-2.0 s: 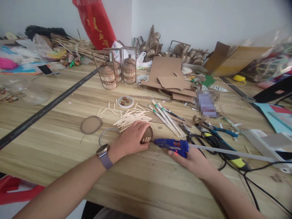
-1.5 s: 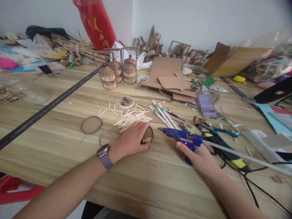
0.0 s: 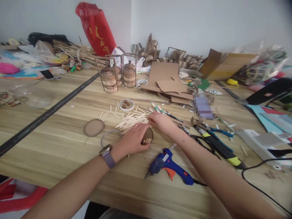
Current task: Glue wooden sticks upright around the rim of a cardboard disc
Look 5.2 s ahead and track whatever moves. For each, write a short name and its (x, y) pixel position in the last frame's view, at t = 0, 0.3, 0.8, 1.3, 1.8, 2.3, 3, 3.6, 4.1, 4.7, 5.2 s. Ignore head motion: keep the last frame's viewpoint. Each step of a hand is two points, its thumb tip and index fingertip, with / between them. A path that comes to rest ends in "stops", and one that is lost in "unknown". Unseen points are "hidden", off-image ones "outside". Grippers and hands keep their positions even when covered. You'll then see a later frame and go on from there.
blue hot glue gun: (167, 162) (167, 162) (167, 162) (167, 162) (167, 162) (167, 162) (166, 162) (178, 143) (174, 142) stops
short wooden stick: hidden (152, 121) (155, 129) (151, 141) (151, 141) (150, 141) (149, 140) (148, 139) (146, 139) stops
left hand: (148, 144)/(152, 127) (148, 144)/(153, 127) (147, 143)/(152, 127) (148, 144)/(152, 127) (147, 144)/(152, 127) (147, 143)/(152, 127) (147, 143)/(151, 124) (147, 143)/(151, 125) (143, 140)/(149, 124) stops
right hand: (151, 121)/(149, 123) (156, 122)/(154, 123) (159, 130)/(154, 130) (154, 140)/(151, 141) (153, 140)/(150, 142) (153, 140)/(149, 141) (175, 171)/(176, 169) (174, 154)/(172, 149) (167, 148)/(164, 144) stops

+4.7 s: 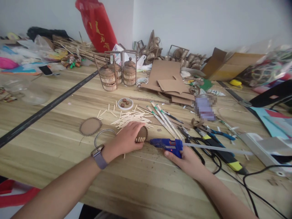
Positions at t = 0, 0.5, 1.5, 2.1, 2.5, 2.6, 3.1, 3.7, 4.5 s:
right hand: (164, 150)/(159, 145) (164, 150)/(160, 147) (162, 151)/(159, 151) (162, 150)/(161, 154) (162, 150)/(159, 151) (162, 150)/(159, 151) (162, 150)/(158, 150) stops

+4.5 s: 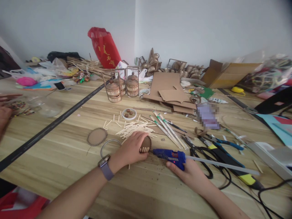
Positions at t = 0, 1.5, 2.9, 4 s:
blue hot glue gun: (173, 157) (173, 159) (174, 165) (174, 165)
short wooden stick: hidden hidden (153, 132) (150, 149)
right hand: (166, 160)/(162, 159) (168, 162)/(166, 161) (161, 138)/(155, 137) (152, 151)/(150, 153)

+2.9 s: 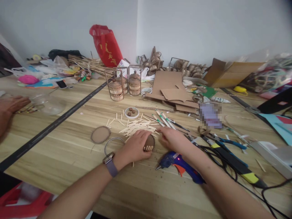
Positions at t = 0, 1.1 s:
short wooden stick: (156, 131) (153, 147)
right hand: (164, 137)/(158, 136) (155, 149)/(153, 151)

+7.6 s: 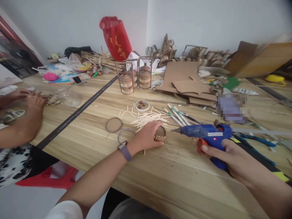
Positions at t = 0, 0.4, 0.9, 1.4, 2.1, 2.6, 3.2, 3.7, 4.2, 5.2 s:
blue hot glue gun: (191, 143) (194, 135) (197, 140) (192, 144) (189, 146) (189, 146) (189, 145) (197, 144) (190, 151) (190, 151)
left hand: (163, 145)/(165, 125) (165, 144)/(165, 129) stops

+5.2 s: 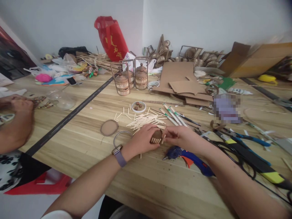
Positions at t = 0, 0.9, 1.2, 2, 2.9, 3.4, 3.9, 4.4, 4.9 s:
blue hot glue gun: (186, 155) (186, 155) (186, 155) (186, 155) (203, 143) (190, 149) (188, 149) stops
left hand: (159, 145)/(162, 132) (158, 146)/(162, 131) (158, 145)/(162, 131) (159, 148)/(161, 129) stops
right hand: (165, 139)/(165, 141) (163, 141)/(163, 144) (162, 141)/(162, 144) (185, 143)/(191, 147) (198, 151)/(197, 144) (182, 154)/(180, 155) (180, 153)/(178, 154) (179, 152)/(176, 151) (179, 151)/(175, 151)

